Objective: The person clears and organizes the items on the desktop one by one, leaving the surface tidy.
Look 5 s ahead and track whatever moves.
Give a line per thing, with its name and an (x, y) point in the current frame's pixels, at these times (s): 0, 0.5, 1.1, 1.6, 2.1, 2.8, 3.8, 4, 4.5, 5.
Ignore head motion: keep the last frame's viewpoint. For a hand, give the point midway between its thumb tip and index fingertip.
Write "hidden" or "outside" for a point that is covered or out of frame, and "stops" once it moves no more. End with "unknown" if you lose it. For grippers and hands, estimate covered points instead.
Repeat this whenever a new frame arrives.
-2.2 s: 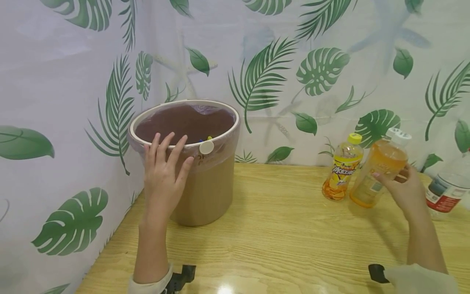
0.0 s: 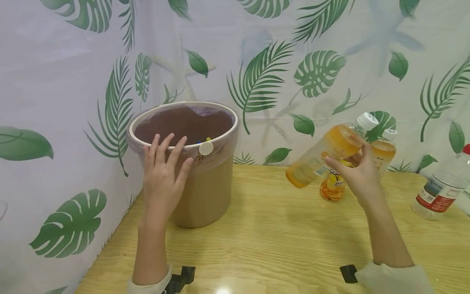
orange-label bottle with white cap: (328, 154) (318, 142) (311, 126) (296, 113) (274, 110) (252, 108) (219, 117) (156, 138) stops
right hand: (336, 146) (329, 136) (324, 124) (309, 116) (290, 111) (271, 109) (250, 111) (250, 113) (261, 118) (292, 123)

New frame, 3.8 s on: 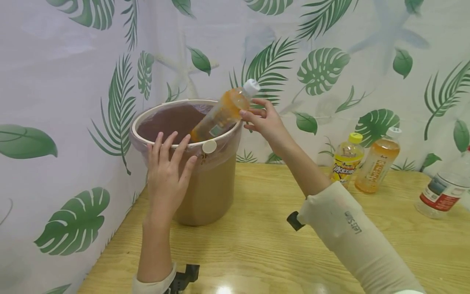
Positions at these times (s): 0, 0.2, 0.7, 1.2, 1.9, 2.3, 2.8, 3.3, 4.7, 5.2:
orange-label bottle with white cap: (222, 115) (159, 136) stops
yellow-label bottle with yellow cap: (345, 166) (345, 166) (345, 166) (345, 166) (345, 166) (345, 166) (344, 167) (341, 166) (326, 161) (317, 156)
right hand: (253, 109) (254, 111) (264, 117) (295, 121) (353, 136) (360, 147) (349, 150) (347, 150) (334, 144) (327, 139)

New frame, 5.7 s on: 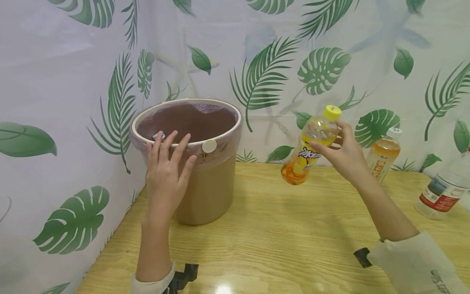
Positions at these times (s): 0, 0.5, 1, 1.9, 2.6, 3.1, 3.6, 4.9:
yellow-label bottle with yellow cap: (310, 147) (306, 134) (303, 118) (282, 100) (251, 109) (235, 113) (224, 117) hidden
right hand: (324, 131) (320, 121) (324, 106) (309, 97) (281, 103) (265, 105) (254, 108) (273, 118)

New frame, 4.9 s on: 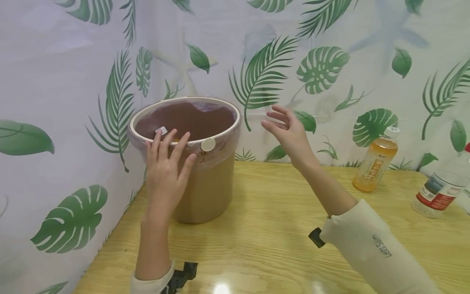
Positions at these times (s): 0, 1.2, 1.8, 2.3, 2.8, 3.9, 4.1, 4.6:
orange-label bottle with white cap: (375, 161) (375, 161) (375, 161) (378, 160) (376, 161) (373, 163) (371, 164) (360, 160)
right hand: (272, 117) (372, 129) (389, 140) (384, 144) (380, 145) (381, 149) (379, 151) (367, 149)

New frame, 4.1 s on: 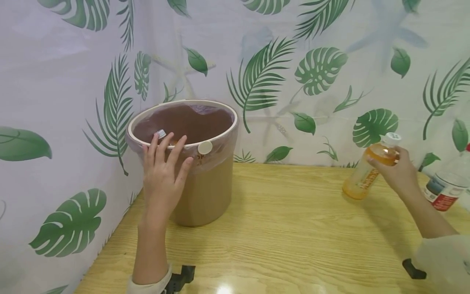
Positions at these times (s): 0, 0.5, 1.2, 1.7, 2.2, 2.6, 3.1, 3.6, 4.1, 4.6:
orange-label bottle with white cap: (369, 167) (358, 164) (343, 163) (333, 160) (327, 155) (322, 151) (316, 144) (313, 135) (305, 126) (297, 111)
right hand: (378, 151) (367, 150) (353, 148) (344, 147) (340, 142) (337, 138) (334, 131) (333, 123) (330, 115) (326, 102)

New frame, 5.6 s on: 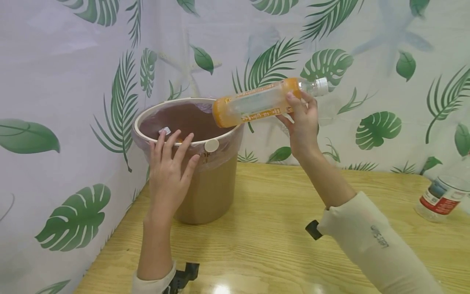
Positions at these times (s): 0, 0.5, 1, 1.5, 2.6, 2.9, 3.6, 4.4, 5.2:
orange-label bottle with white cap: (266, 102) (250, 106) (237, 111) (228, 114) hidden hidden hidden hidden hidden
right hand: (296, 97) (277, 98) (262, 103) (251, 105) (265, 115) (291, 120) (383, 130) outside (456, 165)

